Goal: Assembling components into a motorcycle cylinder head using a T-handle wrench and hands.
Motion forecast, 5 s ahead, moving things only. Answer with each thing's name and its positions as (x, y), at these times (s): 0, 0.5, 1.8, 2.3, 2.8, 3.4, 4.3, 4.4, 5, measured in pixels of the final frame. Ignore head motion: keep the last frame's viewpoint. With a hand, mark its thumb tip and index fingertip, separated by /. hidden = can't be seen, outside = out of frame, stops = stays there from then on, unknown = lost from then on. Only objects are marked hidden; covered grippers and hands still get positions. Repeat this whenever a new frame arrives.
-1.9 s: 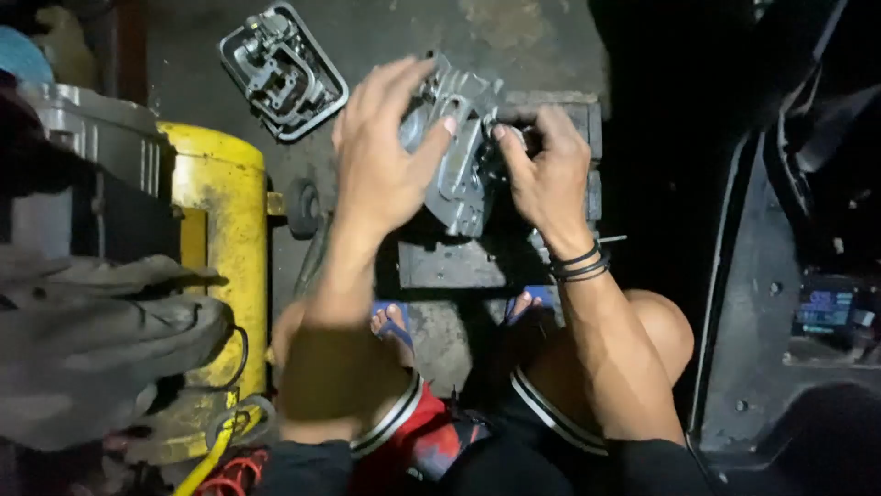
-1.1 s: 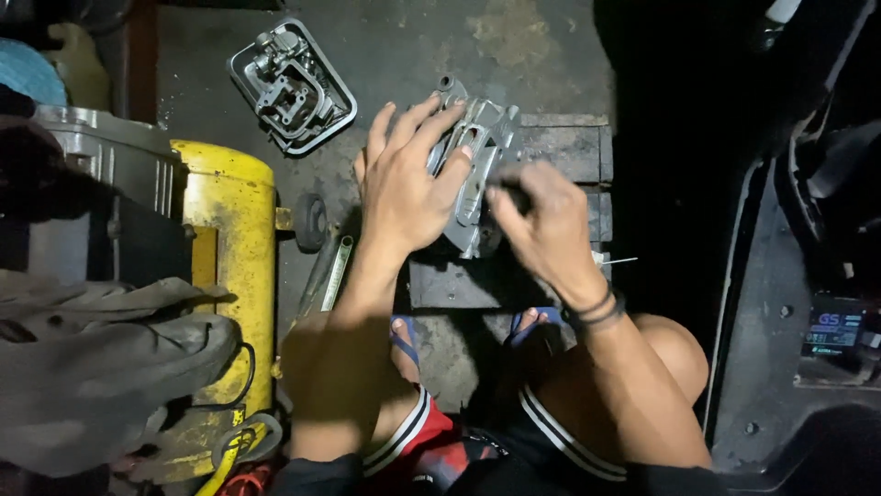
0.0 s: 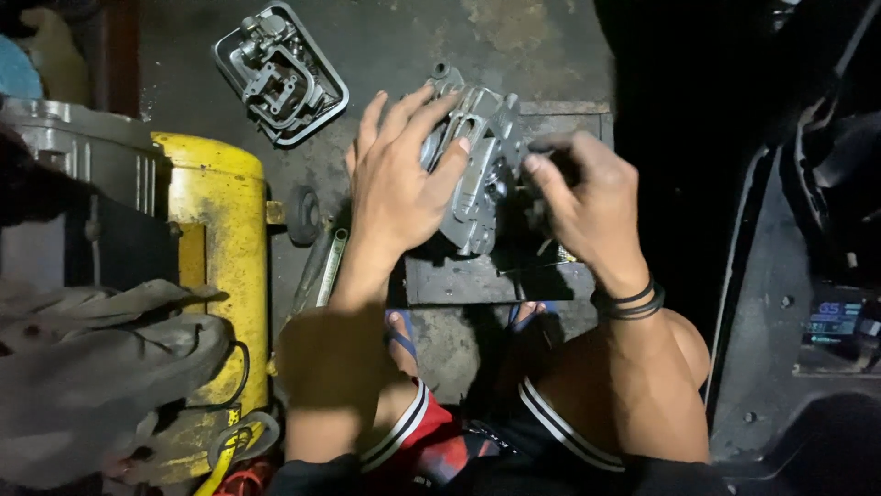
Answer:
long T-handle wrench: (578, 263) (550, 268) (613, 194) (665, 197) (616, 104) (611, 103) (644, 102) (640, 106) (659, 187)
left hand: (464, 150)/(451, 100) (463, 147)/(452, 98) (464, 147)/(453, 100) (464, 150)/(456, 107) (465, 150)/(457, 107) (465, 152)/(457, 107) (510, 184)/(497, 156) (507, 180)/(497, 165) (493, 175)/(484, 162)
right hand: (532, 163)/(540, 149) (572, 269)/(576, 254) (614, 222)/(606, 217) (662, 195)/(632, 173) (658, 78)/(617, 83) (644, 79)/(605, 85) (694, 82)/(648, 80) (686, 86)/(644, 82) (562, 174)/(537, 168)

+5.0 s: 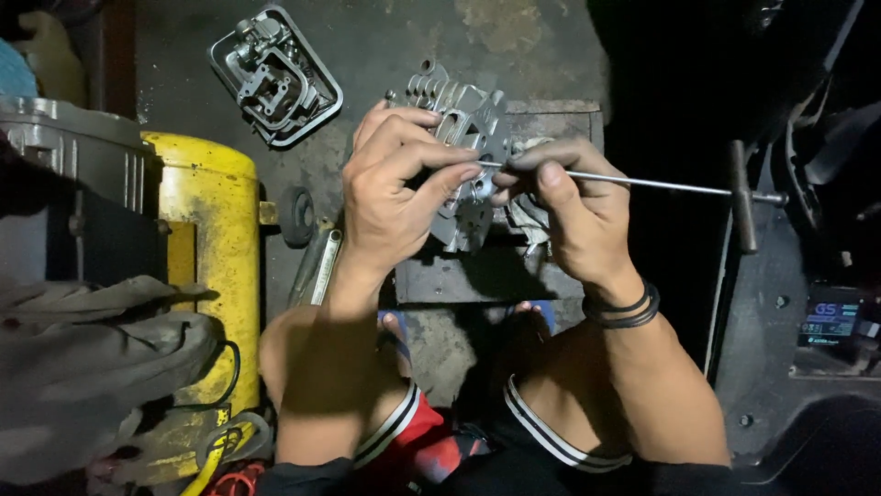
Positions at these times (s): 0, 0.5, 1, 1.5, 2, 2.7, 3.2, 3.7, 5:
finned silver cylinder head: (446, 154) (436, 159) (439, 161) (435, 158) (443, 157) (441, 157) (438, 160) (439, 154) (432, 141)
long T-handle wrench: (639, 182) (622, 201) (607, 170) (573, 162) (567, 177) (560, 179) (632, 168) (573, 212) (536, 221)
left hand: (477, 173)/(468, 160) (391, 127)/(392, 127) (381, 130)/(389, 112) (382, 139)/(392, 115) (420, 165)/(430, 142) (403, 177)/(398, 110) (398, 152)/(391, 111) (392, 132)/(388, 102) (504, 196)/(507, 200)
right hand: (545, 171)/(522, 166) (526, 162)/(509, 157) (507, 155)/(487, 156) (457, 161)/(471, 152) (468, 180)/(480, 161) (605, 199)/(709, 135) (701, 175)/(718, 177) (614, 218)/(628, 216) (569, 219)/(561, 176)

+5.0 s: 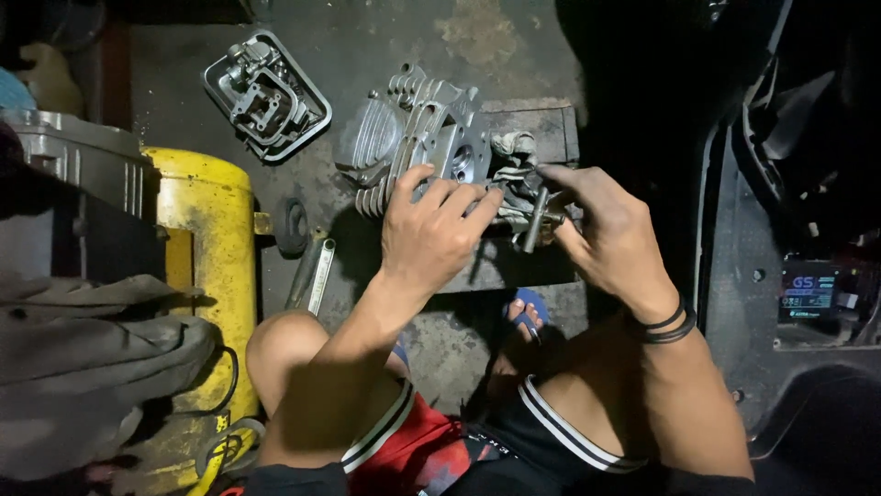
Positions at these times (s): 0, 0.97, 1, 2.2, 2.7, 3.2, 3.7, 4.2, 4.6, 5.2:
finned silver cylinder head: (417, 143) (417, 135) (417, 132) (410, 126) stops
long T-handle wrench: (520, 214) (519, 201) (520, 203) (511, 185) stops
left hand: (488, 191)/(491, 195) (483, 178)/(489, 185) (482, 179)/(488, 185) (476, 165)/(479, 166) (473, 166)/(478, 169) (471, 173)/(475, 170) (476, 170)/(470, 181) (473, 167)/(468, 184) (471, 166)/(474, 176) (473, 165)/(480, 171)
right hand: (551, 209)/(540, 168) (555, 258)/(529, 231) (556, 257)/(528, 227) (552, 263)/(530, 222) (548, 230)/(565, 141) (543, 205)/(542, 184) (544, 195)/(556, 200) (570, 193)/(562, 155) (545, 246)/(523, 175) (543, 256)/(514, 206)

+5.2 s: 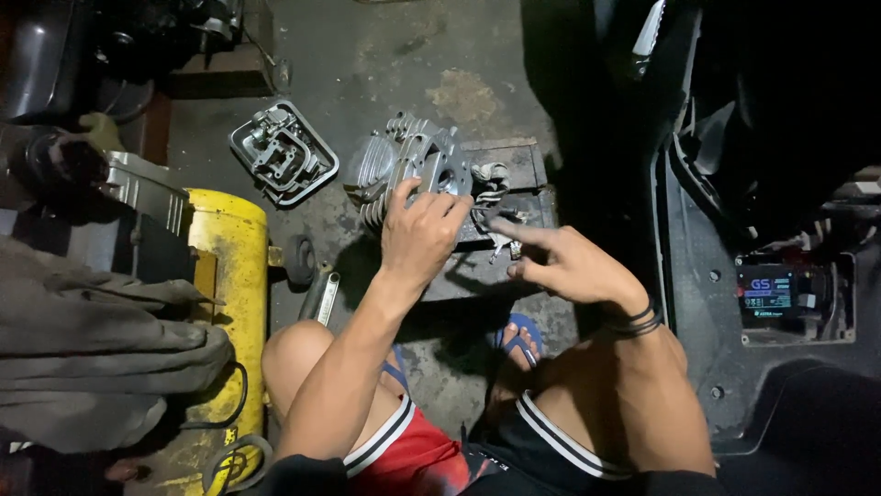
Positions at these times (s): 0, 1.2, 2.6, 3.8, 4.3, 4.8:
right hand: (523, 270)/(496, 232) (517, 237)/(511, 179) (535, 236)/(520, 199) (501, 223)/(498, 209) (521, 222)/(524, 211) (528, 217)/(534, 218)

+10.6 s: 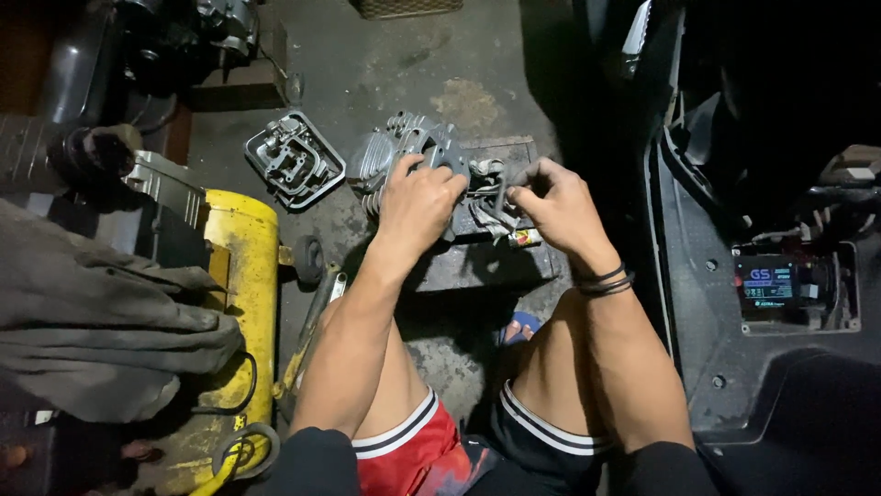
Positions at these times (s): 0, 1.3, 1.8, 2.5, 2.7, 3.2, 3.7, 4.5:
left hand: (452, 183)/(452, 191) (457, 203)/(464, 194) (466, 200)/(465, 189) (453, 202)/(459, 191) (453, 193)/(455, 197) (452, 189)/(462, 197) (457, 193)/(461, 198) (459, 205)/(464, 197)

